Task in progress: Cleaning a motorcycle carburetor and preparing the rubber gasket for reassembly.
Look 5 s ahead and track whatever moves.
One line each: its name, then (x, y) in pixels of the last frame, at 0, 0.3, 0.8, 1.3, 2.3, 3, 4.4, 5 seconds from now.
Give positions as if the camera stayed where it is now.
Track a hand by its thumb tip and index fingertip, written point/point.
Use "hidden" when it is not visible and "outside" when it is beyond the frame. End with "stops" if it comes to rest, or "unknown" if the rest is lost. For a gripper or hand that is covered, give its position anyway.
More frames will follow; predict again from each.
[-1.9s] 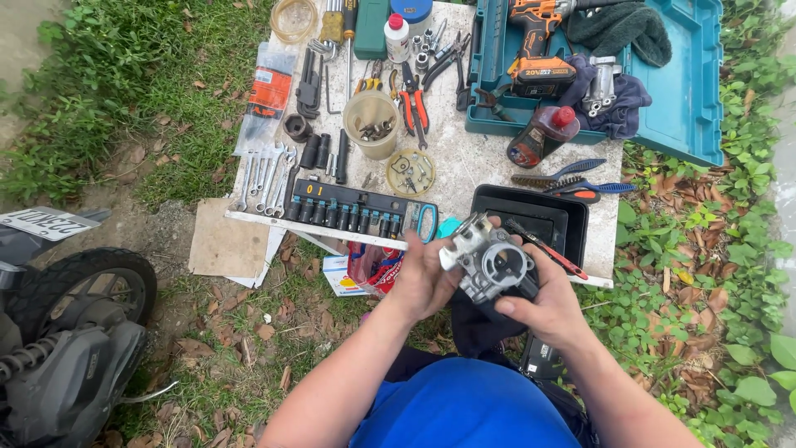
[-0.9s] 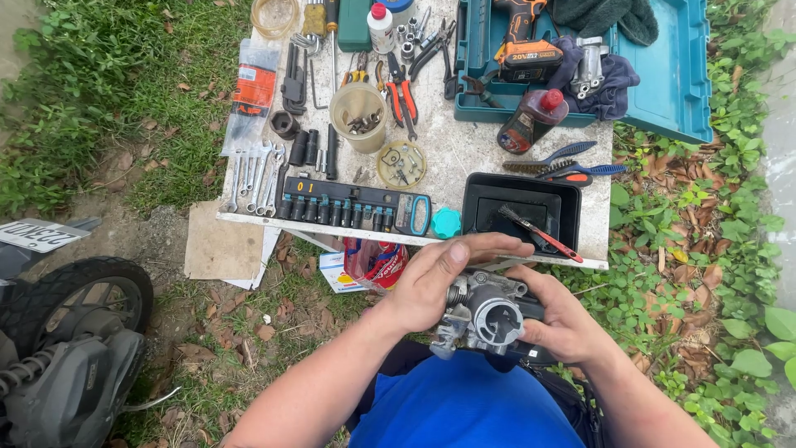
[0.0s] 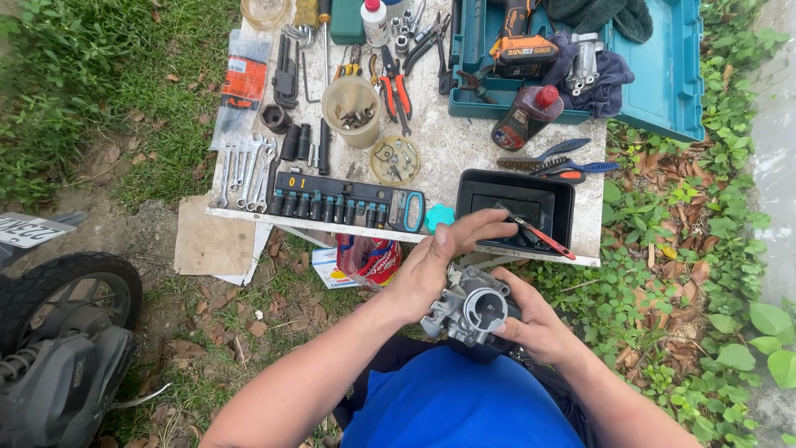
metal carburetor (throttle body): (473, 309) (480, 312) (474, 312) (472, 318) (483, 291) (468, 307) (476, 317) (471, 321)
black cloth: (488, 347) (493, 351) (491, 350) (499, 351) (478, 341) (499, 276) (489, 279) (484, 279)
left hand: (444, 223)/(510, 213) (434, 264)/(524, 230) (393, 286)/(488, 207) (437, 265)/(506, 221) (393, 227)/(469, 164) (443, 293)/(465, 252) (438, 243)/(512, 230) (430, 273)/(508, 236)
right hand: (487, 328)/(477, 298) (496, 333)/(483, 301) (497, 328)/(487, 293) (499, 331)/(474, 298) (513, 312)/(493, 293) (489, 325)/(501, 299) (488, 345)/(499, 307) (482, 348)/(493, 308)

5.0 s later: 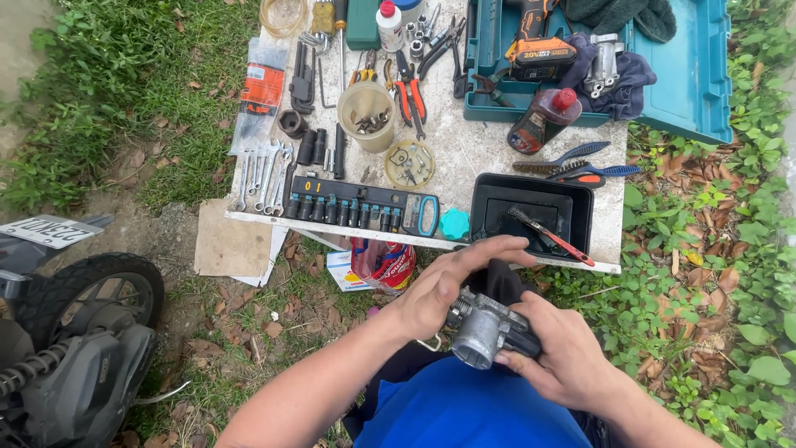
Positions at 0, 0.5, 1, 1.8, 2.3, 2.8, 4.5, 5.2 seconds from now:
metal carburetor (throttle body): (486, 329) (480, 301) (440, 326) (438, 269) (516, 262) (537, 203) (478, 190) (489, 228)
black cloth: (500, 285) (500, 344) (488, 360) (652, 309) outside (628, 2) stops
left hand: (445, 281)/(524, 243) (447, 262)/(485, 246) (425, 320)/(439, 292) (425, 262)/(429, 248) (511, 256)/(498, 240) (524, 193)/(512, 187) (481, 217)/(466, 156) (468, 228)/(480, 189)
right hand: (498, 356)/(508, 315) (504, 317)/(495, 291) (463, 324)/(466, 313) (745, 303)/(731, 318) outside (600, 182)/(585, 169) (708, 297)/(708, 245) (514, 277)/(521, 198)

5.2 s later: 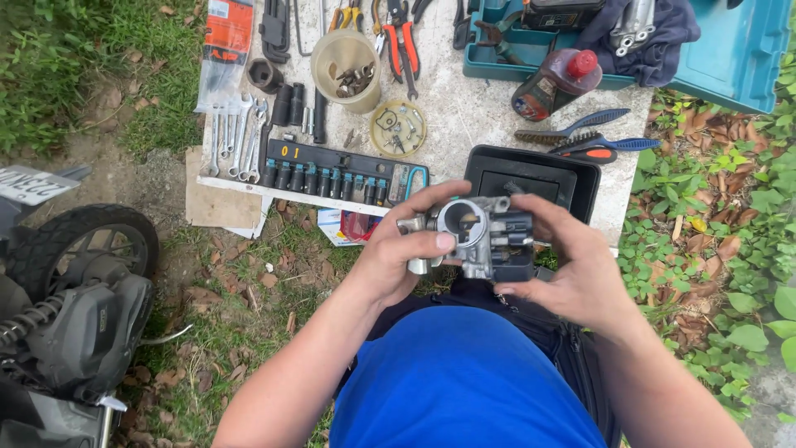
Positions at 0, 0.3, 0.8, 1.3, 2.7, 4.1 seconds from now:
metal carburetor (throttle body): (474, 236) (464, 275) (626, 157) outside (394, 217) (331, 230)
left hand: (448, 244)/(468, 189) (444, 259)/(462, 245) (540, 206)/(518, 184) (452, 254)/(457, 252) (380, 208)/(377, 195) (282, 209)/(327, 191)
right hand: (497, 290)/(515, 200) (482, 315)/(494, 253) (626, 187)/(644, 158) outside (419, 262)/(402, 241) (340, 236)/(349, 229)

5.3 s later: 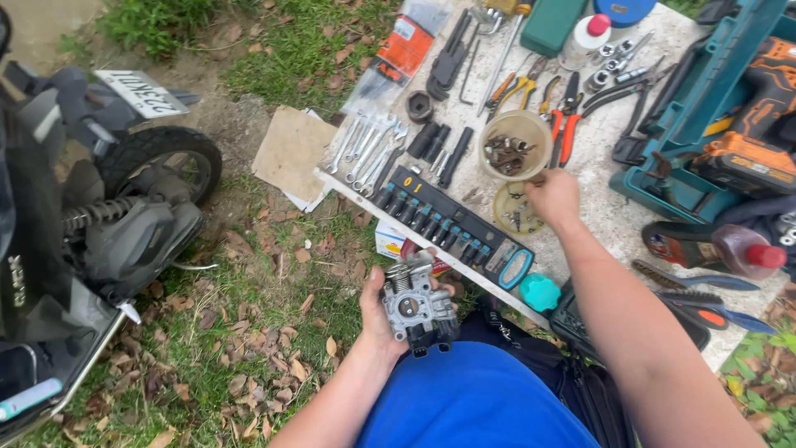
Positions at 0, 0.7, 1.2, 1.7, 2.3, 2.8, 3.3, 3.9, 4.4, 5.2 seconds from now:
metal carburetor (throttle body): (417, 306) (475, 287) (472, 288) (462, 300) (786, 196) (768, 125) (778, 100) stops
thin rubber gasket: (522, 194) (572, 274) (577, 260) hidden hidden hidden hidden hidden hidden hidden
left hand: (375, 264)/(434, 257) (454, 257)/(512, 246) (475, 253)/(521, 254) (465, 261)/(482, 270) (751, 291)/(719, 258) (495, 307)/(503, 310) (453, 270)/(505, 258) outside/(193, 378) outside/(43, 397) (31, 418)/(31, 420)
right hand: (526, 184)/(529, 182) (594, 285)/(596, 261) (590, 269)/(594, 253) (547, 256)/(548, 245) outside (793, 132)/outside (494, 311)/(502, 253) (203, 391)/(190, 376) outside/(4, 419) outside/(1, 356)

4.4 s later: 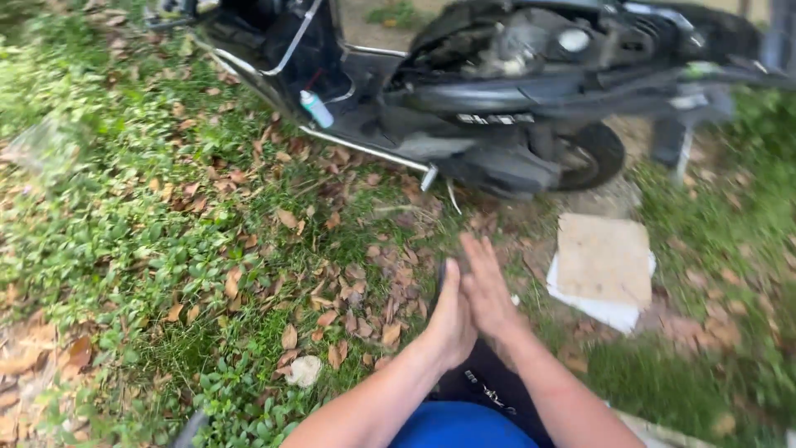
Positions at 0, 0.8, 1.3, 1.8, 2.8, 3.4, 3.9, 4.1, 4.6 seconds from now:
black ring-shaped intake flange: hidden (363, 99) (363, 99) (363, 99) (452, 48) (481, 330) outside outside outside
left hand: (446, 261)/(483, 257) (354, 169)/(346, 165) (355, 107)/(356, 103) (365, 119)/(369, 103) (443, 49)/(484, 70) (482, 317)/(502, 344) outside outside outside
right hand: (467, 278)/(461, 236) (439, 121)/(424, 141) (363, 100)/(355, 113) (367, 149)/(362, 160) (364, 283)/(365, 284) (408, 360)/(410, 353) outside outside outside

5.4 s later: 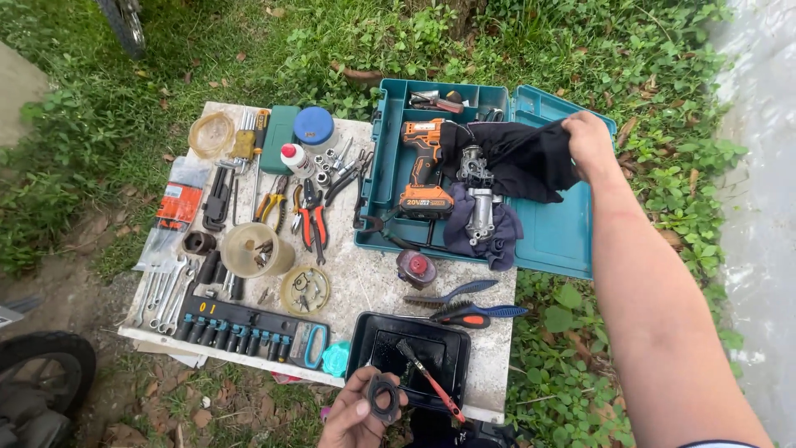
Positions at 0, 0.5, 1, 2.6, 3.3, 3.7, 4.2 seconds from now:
black cloth: (529, 157) (532, 154) (556, 131) (578, 162) (517, 191) (515, 177) (509, 189)
black ring-shaped intake flange: (383, 399) (372, 405) (377, 403) (363, 396) (362, 401) (381, 396) (370, 405)
left hand: (366, 397)/(376, 372) (355, 404)/(365, 380) (360, 404)/(371, 376) (349, 402)/(358, 375) (348, 403)/(355, 380) (369, 399)/(377, 377) (354, 404)/(364, 383)
right hand: (567, 126)/(561, 123) (578, 101)/(574, 95) (652, 11)/(655, 28) (711, 130)/(717, 119) (512, 256)/(523, 246) (505, 181)/(548, 148) (477, 152)/(498, 141)

